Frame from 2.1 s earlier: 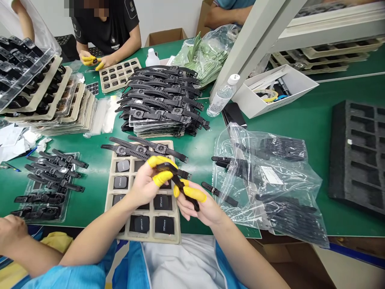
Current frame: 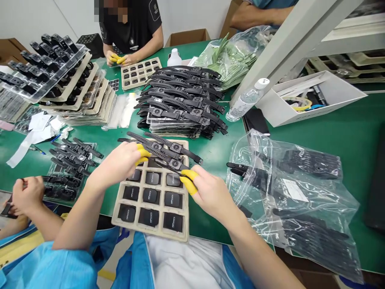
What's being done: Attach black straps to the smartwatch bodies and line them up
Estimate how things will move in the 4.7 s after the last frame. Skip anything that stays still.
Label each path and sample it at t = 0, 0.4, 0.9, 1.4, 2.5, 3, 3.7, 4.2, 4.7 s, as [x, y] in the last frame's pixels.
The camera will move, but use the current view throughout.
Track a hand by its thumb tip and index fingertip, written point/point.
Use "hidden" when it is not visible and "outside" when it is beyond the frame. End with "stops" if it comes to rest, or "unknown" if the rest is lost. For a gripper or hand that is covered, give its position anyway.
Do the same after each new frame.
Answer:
black smartwatch body: hidden hidden hidden [152, 157] [194, 174] [195, 180] [197, 180] [196, 181] [155, 147]
black watch strap: [245, 211] [245, 211] [228, 198] [237, 179] [201, 195] [202, 197] [205, 194] [203, 195] [180, 171]
left hand: [136, 157]/[145, 159] [141, 154]/[143, 154] [134, 163]/[134, 164] [155, 163]/[155, 154] [190, 180]/[201, 173] [190, 184]/[206, 177] [192, 189]/[207, 176] [192, 189]/[202, 178] [166, 151]/[163, 147]
right hand: [183, 178]/[180, 175] [180, 170]/[179, 168] [233, 201]/[231, 199] [232, 182]/[229, 180] [198, 193]/[192, 194] [203, 193]/[197, 199] [204, 185]/[201, 195] [203, 187]/[200, 196] [199, 191]/[199, 201]

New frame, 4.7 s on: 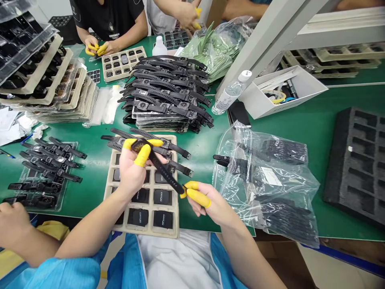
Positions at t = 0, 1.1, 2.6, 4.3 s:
black smartwatch body: [140, 145] [187, 181] [189, 183] [120, 158]
clear plastic bag of straps: [269, 190] [269, 190] [269, 190] [280, 190]
left hand: [153, 149]/[150, 144] [181, 187]/[200, 173] [184, 192]/[198, 177] [110, 152]/[112, 154]
right hand: [188, 188]/[188, 197] [192, 183]/[188, 189] [194, 185]/[189, 191] [237, 172]/[250, 162]

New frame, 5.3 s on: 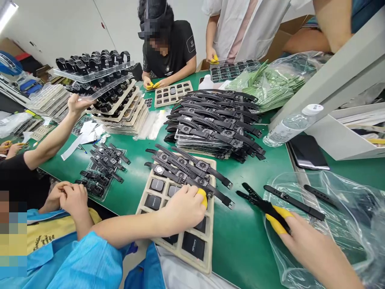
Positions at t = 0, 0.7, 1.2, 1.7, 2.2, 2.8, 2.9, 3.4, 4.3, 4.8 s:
black smartwatch body: hidden hidden [223, 190] [229, 206] [234, 206] [229, 204] [229, 205] [215, 181] [232, 207] [237, 210]
black watch strap: [268, 209] [265, 219] [262, 232] [237, 227] [243, 224] [244, 227] [248, 235] [225, 215] [222, 221] [221, 223]
left hand: [200, 207]/[193, 209] [202, 206]/[198, 208] [228, 197]/[233, 189] [218, 201]/[247, 201] [226, 208]/[248, 201] [234, 213]/[240, 202] [236, 212]/[235, 203] [223, 186]/[224, 179] [218, 204]/[244, 204] [226, 214]/[250, 207]

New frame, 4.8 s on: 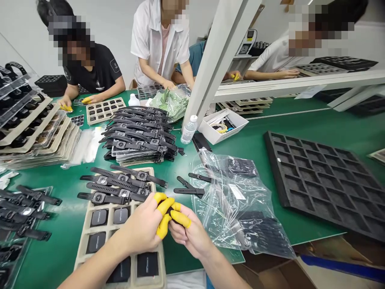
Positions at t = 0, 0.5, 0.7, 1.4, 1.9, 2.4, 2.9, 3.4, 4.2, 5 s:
black smartwatch body: [170, 210] [169, 211] [146, 198] [146, 212] stops
black smartwatch body: [121, 215] [121, 215] hidden hidden hidden [165, 202] [165, 208] [165, 210] [137, 185] [166, 212]
black perforated watch strap: [189, 191] [189, 191] [189, 191] [186, 192] [198, 191] [175, 225] [171, 222] [173, 223] [155, 213] hidden
left hand: [164, 219]/[177, 204] [156, 215]/[170, 200] [132, 203]/[143, 199] [121, 215]/[120, 216] [118, 216]/[117, 221] [159, 209]/[172, 197] [157, 211]/[172, 200] [161, 219]/[170, 205] [147, 188]/[146, 180] [163, 219]/[178, 201]
right hand: [171, 209]/[170, 215] [171, 218]/[170, 218] [175, 216]/[171, 217] [191, 199]/[189, 194] [201, 193]/[200, 190] [172, 215]/[169, 222] [168, 211]/[168, 219] [167, 211]/[167, 220] [173, 209]/[174, 213] [170, 211]/[170, 217]

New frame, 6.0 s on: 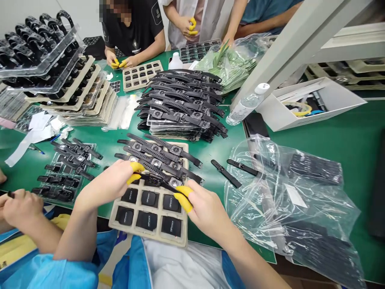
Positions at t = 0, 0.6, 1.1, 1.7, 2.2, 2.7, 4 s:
black smartwatch body: [132, 176] [132, 176] [133, 175] [200, 197] [197, 194] [195, 194] [199, 195]
black watch strap: [226, 173] [224, 172] [245, 175] [211, 215] [206, 209] [207, 209] hidden
left hand: [130, 175]/[142, 176] [123, 184]/[125, 186] [127, 178]/[127, 179] [187, 198]/[211, 189] [186, 198]/[209, 186] [190, 201]/[203, 187] [191, 201]/[213, 185]
right hand: [178, 194]/[175, 193] [228, 181]/[228, 175] [248, 178]/[249, 176] [203, 209]/[194, 213] [201, 200]/[196, 207] [202, 198]/[197, 204] [204, 197]/[200, 204]

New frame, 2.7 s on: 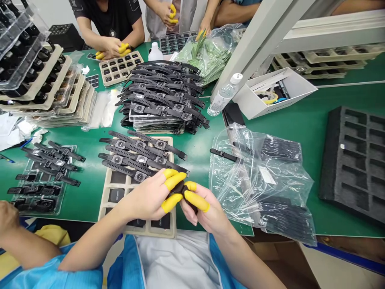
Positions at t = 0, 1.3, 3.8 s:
black smartwatch body: [179, 187] [183, 187] [117, 180]
black buckle watch strap: [224, 155] [224, 155] [239, 164]
left hand: [175, 194]/[187, 180] [176, 194]/[195, 176] [159, 207]/[153, 210]
right hand: [186, 190]/[182, 196] [188, 189]/[185, 196] [238, 162]/[245, 162]

